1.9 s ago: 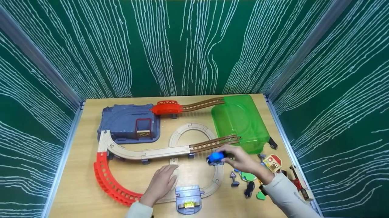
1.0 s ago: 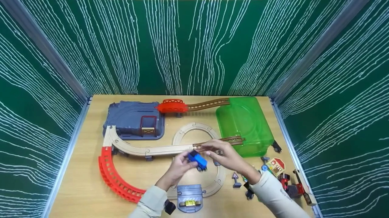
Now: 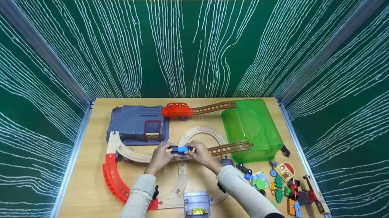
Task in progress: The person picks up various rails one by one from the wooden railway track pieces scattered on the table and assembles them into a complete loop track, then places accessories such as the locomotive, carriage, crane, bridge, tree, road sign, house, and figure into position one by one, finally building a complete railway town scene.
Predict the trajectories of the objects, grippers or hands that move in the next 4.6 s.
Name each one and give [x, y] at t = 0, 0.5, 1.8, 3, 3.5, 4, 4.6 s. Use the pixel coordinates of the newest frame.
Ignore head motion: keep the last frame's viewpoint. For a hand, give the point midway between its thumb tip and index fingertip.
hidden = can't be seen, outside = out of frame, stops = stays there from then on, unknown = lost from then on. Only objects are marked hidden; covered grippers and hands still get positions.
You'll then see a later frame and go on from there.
left hand: [185, 149] [181, 153] [171, 166] [179, 196] stops
right hand: [192, 149] [189, 153] [217, 158] [307, 165] [313, 167] [303, 178] [300, 182]

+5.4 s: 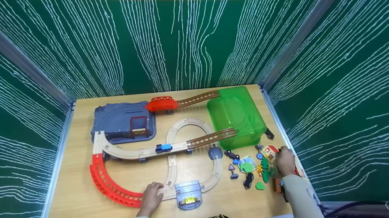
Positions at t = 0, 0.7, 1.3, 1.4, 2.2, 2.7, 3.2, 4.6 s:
red and black toy locomotive: [282, 151] [268, 141] [234, 144] [227, 148] [197, 165] [188, 146] [182, 143] [184, 143]
left hand: [171, 189] [171, 188] [182, 174] [188, 169] [206, 165] [187, 145] [174, 144] [160, 169]
right hand: [288, 149] [276, 136] [241, 139] [233, 142] [204, 161] [196, 146] [192, 142] [251, 128]

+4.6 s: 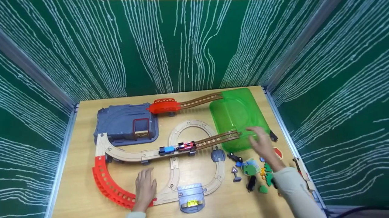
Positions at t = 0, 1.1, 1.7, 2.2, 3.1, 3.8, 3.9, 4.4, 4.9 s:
black flat toy wagon base: [274, 136] [274, 136] [272, 133] [272, 136] [282, 126] [231, 159] [213, 173] [198, 189] [193, 182]
left hand: [162, 172] [170, 191] [170, 190] [171, 190] [170, 190] [193, 172] [201, 175] [205, 186] [198, 179]
right hand: [255, 131] [285, 133] [279, 136] [280, 141] [287, 127] [233, 159] [220, 173] [207, 188] [287, 187]

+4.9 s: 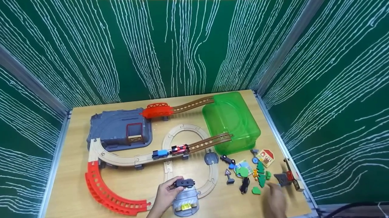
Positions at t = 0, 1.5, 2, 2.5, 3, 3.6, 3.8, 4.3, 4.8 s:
black flat toy wagon base: [185, 183] [183, 171] [181, 171] [180, 170] [169, 170] [166, 171] [167, 170] [155, 167] [141, 160]
light blue cargo block: hidden [206, 156] [179, 167] [179, 166] [167, 167] [165, 167] [166, 166] [154, 164] [139, 156]
left hand: [190, 181] [189, 170] [188, 166] [185, 165] [174, 164] [165, 161] [163, 159] [159, 160] [144, 154]
right hand: [279, 186] [219, 157] [192, 165] [189, 166] [179, 166] [179, 165] [180, 164] [172, 162] [187, 164]

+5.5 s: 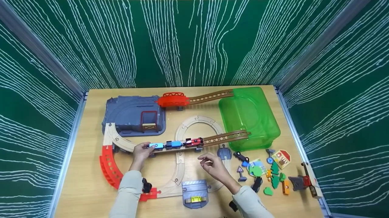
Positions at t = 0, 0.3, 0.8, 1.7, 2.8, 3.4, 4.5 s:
black flat toy wagon base: [257, 184] [257, 184] [257, 184] [257, 184] [259, 177] [224, 171] [192, 169]
left hand: [160, 144] [160, 144] [157, 145] [158, 171] [175, 173] [213, 170] [201, 168]
right hand: [208, 161] [210, 162] [229, 163] [277, 169] [264, 175] [233, 171] [288, 173]

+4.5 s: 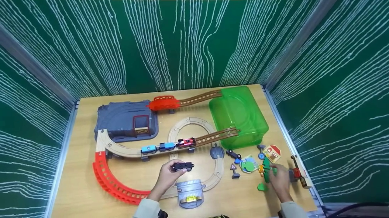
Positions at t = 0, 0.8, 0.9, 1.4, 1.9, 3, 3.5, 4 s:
black flat toy wagon base: [183, 166] [180, 164] [181, 164] [188, 161] [192, 160] [185, 163] [149, 162] [128, 155]
orange cargo block: hidden hidden [276, 165] [235, 139] [195, 148] [186, 159] [148, 158] [126, 152]
left hand: [193, 166] [190, 162] [191, 162] [198, 160] [201, 157] [195, 158] [159, 157] [137, 152]

